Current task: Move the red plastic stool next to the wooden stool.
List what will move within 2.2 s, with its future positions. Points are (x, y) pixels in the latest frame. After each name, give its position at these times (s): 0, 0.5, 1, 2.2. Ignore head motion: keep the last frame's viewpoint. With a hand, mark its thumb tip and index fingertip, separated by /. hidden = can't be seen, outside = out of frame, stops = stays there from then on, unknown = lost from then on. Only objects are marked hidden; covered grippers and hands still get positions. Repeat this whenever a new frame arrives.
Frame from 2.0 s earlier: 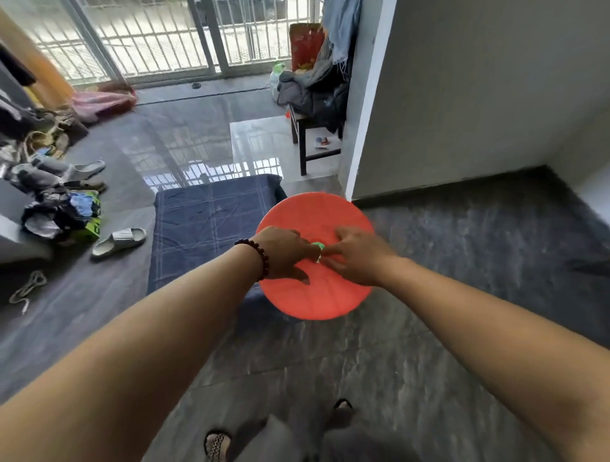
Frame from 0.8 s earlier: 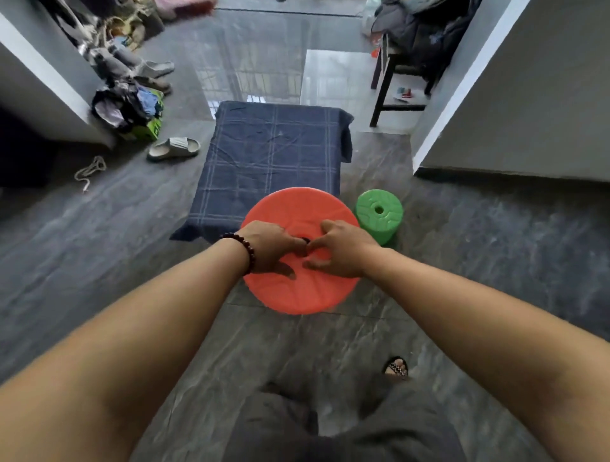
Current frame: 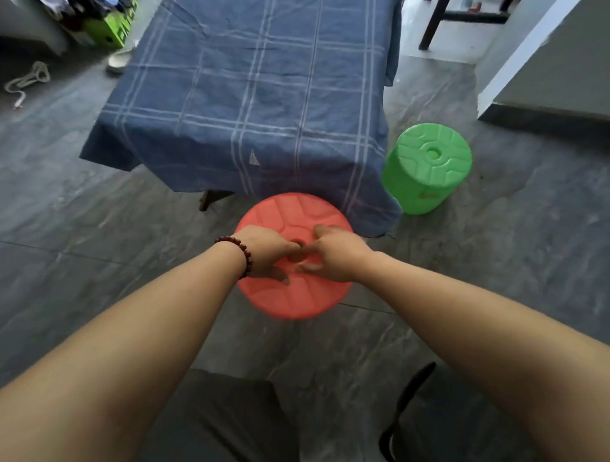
red plastic stool: (295, 254) (294, 267) (300, 272) (298, 275)
left hand: (290, 278)/(298, 251) (296, 277)/(299, 263) (306, 279)/(299, 267) (302, 265)/(295, 263)
right hand: (294, 269)/(294, 253) (294, 277)/(294, 263) (300, 277)/(299, 266) (304, 279)/(299, 267)

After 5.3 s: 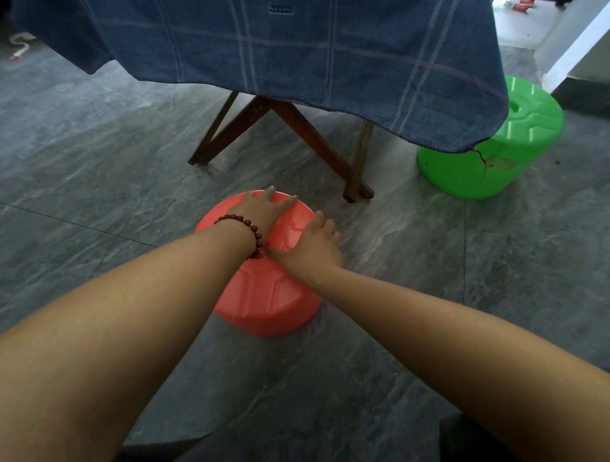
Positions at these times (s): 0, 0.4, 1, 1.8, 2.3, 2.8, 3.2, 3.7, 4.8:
right hand: (258, 246)/(323, 209) (260, 245)/(321, 209) (339, 219)/(365, 209) (490, 181)/(498, 168) (565, 139)/(567, 126) (561, 113)/(573, 97) (553, 122)/(550, 98) (513, 156)/(517, 109) (524, 163)/(527, 111)

